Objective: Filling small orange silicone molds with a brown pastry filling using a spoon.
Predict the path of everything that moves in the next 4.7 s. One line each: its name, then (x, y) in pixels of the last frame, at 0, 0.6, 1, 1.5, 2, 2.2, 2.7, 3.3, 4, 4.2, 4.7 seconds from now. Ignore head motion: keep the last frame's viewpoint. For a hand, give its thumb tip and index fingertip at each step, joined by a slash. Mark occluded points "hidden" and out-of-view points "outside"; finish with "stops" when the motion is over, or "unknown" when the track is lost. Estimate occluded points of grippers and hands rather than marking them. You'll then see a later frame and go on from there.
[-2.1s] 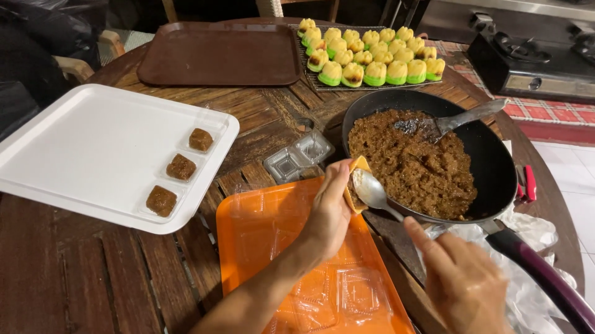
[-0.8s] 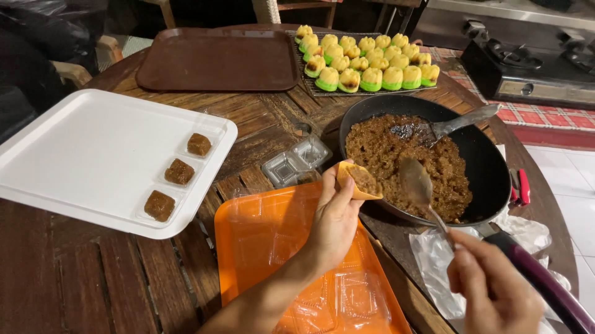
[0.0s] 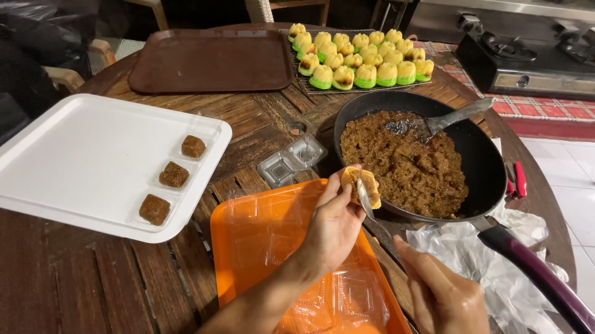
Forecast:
small square orange silicone mold: (361, 186) (360, 185) (361, 187) (359, 189) (364, 205) (362, 206) (355, 207) (353, 212) (362, 224) (360, 225) (357, 220)
metal spoon: (377, 223) (402, 221) (378, 218) (382, 232) (423, 208) (398, 217) (391, 220) (440, 201) (398, 219) (392, 221) (400, 212)
left hand: (351, 189)/(358, 168) (343, 180)/(357, 165) (351, 186)/(362, 169) (343, 186)/(354, 175) (351, 185)/(363, 195) (351, 184)/(364, 193) (345, 181)/(360, 194) (345, 172)/(361, 195) (360, 183)/(370, 209) (357, 186)/(374, 207) (350, 184)/(361, 204)
right hand: (406, 268)/(395, 245) (427, 268)/(416, 245) (404, 262)/(394, 238) (422, 279)/(405, 248) (458, 247)/(447, 214) (441, 251)/(425, 228) (448, 254)/(412, 233) (494, 213)/(469, 200) (441, 210)/(430, 207) (437, 214)/(424, 209) (434, 202)/(432, 204)

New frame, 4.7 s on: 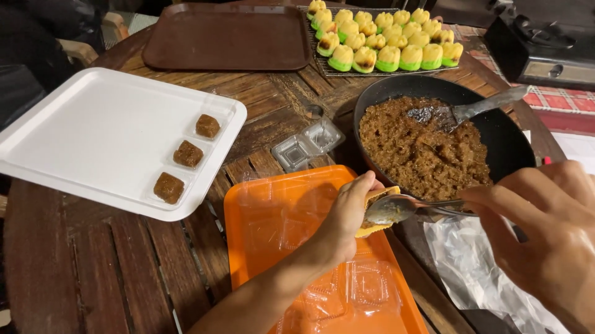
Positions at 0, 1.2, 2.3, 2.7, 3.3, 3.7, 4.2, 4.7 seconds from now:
small square orange silicone mold: (377, 211) (375, 210) (379, 197) (380, 195) (384, 200) (390, 203) (371, 189) (375, 203)
metal spoon: (427, 205) (480, 190) (401, 220) (400, 225) (430, 224) (469, 216) (436, 234) (463, 212)
left hand: (370, 173)/(381, 195) (370, 168)/(382, 192) (362, 171)/(374, 179) (364, 172)/(373, 185) (380, 179)/(382, 185) (390, 183)/(385, 196) (351, 164)/(363, 174) (369, 172)/(380, 188)
right hand: (466, 197)/(464, 199) (540, 200)/(527, 189) (446, 264)/(426, 238) (447, 272)/(430, 246) (486, 263)/(464, 246) (525, 258)/(499, 239) (479, 276)/(460, 260) (520, 249)/(497, 239)

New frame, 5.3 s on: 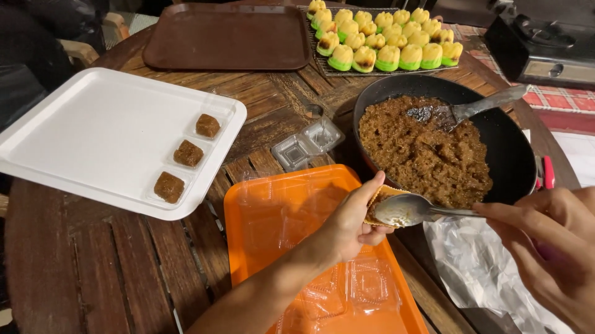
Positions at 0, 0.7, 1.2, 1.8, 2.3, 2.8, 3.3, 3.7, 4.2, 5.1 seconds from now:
small square orange silicone mold: (385, 205) (387, 209) (383, 203) (381, 193) (376, 191) (369, 177) (353, 181) (355, 183) (359, 180) (376, 190)
metal spoon: (439, 211) (436, 194) (452, 186) (437, 205) (441, 205) (492, 177) (419, 151) (397, 146) (423, 173) (427, 185)
left hand: (386, 174)/(392, 209) (384, 179)/(385, 196) (374, 177)/(382, 185) (366, 169)/(376, 176) (367, 165)/(375, 180) (353, 150)/(377, 170) (339, 158)/(349, 174) (346, 158)/(356, 171) (348, 157)/(366, 166) (367, 161)/(399, 189)
right hand: (498, 224)/(479, 203) (477, 189)/(461, 181) (502, 188)/(489, 173) (485, 229)/(476, 219) (491, 227)/(478, 210) (537, 194)/(528, 180) (440, 159)/(431, 159) (405, 149)/(406, 157) (464, 182)/(444, 174) (445, 201)/(446, 196)

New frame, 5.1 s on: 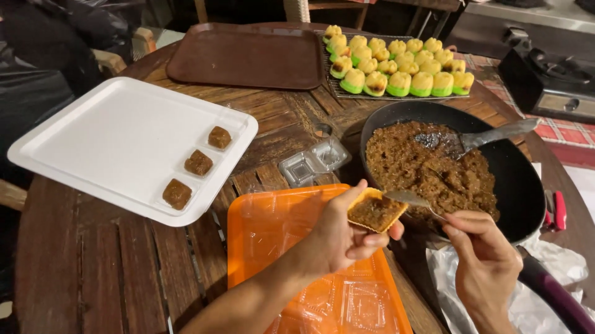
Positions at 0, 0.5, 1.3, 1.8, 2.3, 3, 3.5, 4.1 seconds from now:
small square orange silicone mold: (377, 211) (375, 216) (377, 191) (373, 192) (378, 190) (381, 204) (372, 190) (376, 192)
metal spoon: (430, 210) (455, 213) (445, 203) (406, 215) (434, 209) (432, 205) (415, 216) (409, 245)
left hand: (369, 182)/(399, 211) (371, 177)/(386, 207) (359, 174)/(380, 178) (363, 172)/(374, 185) (360, 175)/(386, 181) (372, 190)/(385, 186) (359, 175)/(382, 174) (361, 176)/(383, 180)
right hand: (446, 227)/(448, 222) (477, 225)/(480, 223) (474, 234)/(461, 219) (444, 254)/(429, 234) (475, 248)/(459, 229) (487, 240)/(459, 213) (448, 256)/(438, 229) (466, 277)/(427, 256)

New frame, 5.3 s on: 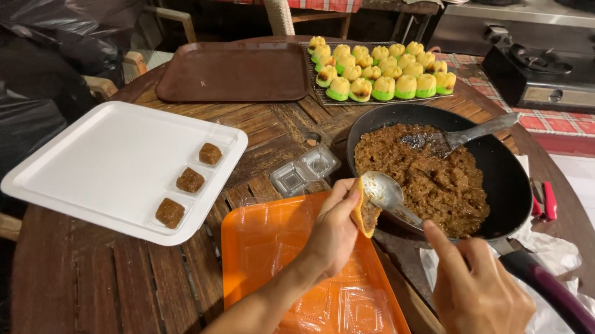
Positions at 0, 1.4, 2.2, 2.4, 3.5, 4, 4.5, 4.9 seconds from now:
small square orange silicone mold: (366, 208) (365, 200) (369, 188) (373, 192) (390, 211) (378, 205) (390, 219) (390, 222)
metal spoon: (402, 210) (401, 223) (413, 216) (419, 224) (439, 214) (433, 223) (498, 214) (449, 228)
left hand: (357, 190)/(369, 189) (345, 177)/(370, 190) (365, 194)/(370, 193) (369, 198)/(373, 195) (375, 215)/(392, 192) (359, 191)/(392, 207) (367, 209)/(398, 198) (376, 216)/(400, 204)
right hand: (454, 244)/(431, 220) (460, 260)/(436, 236) (464, 258)/(443, 230) (480, 263)/(454, 233) (500, 245)/(479, 228) (509, 250)/(480, 229) (538, 276)/(550, 230) (517, 262)/(498, 239)

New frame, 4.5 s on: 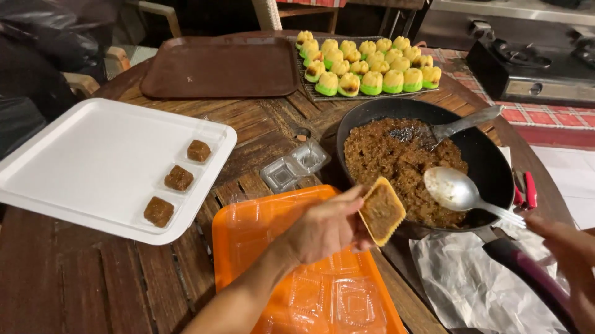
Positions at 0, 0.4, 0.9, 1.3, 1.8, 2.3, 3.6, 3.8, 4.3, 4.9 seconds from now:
small square orange silicone mold: (381, 212) (381, 215) (380, 223) (376, 204) (375, 198) (369, 189) (363, 190) (362, 191) (360, 187) (364, 199)
metal spoon: (483, 205) (438, 219) (468, 197) (418, 227) (414, 222) (408, 236) (402, 211) (396, 210) (400, 203) (399, 195)
left hand: (359, 203)/(388, 191) (367, 209)/(391, 197) (368, 215)/(390, 212) (365, 201)/(381, 185) (362, 196)/(372, 189) (358, 193)/(360, 182) (343, 178)/(372, 171) (345, 180)/(370, 177) (343, 180)/(363, 178) (345, 185)/(362, 190)
right hand: (522, 263)/(532, 219) (502, 250)/(484, 229) (525, 235)/(521, 203) (469, 258)/(453, 243) (467, 249)/(453, 233) (469, 266)/(441, 254) (445, 250)/(436, 230) (441, 240)/(430, 226) (445, 231)/(439, 219) (441, 227)/(439, 211)

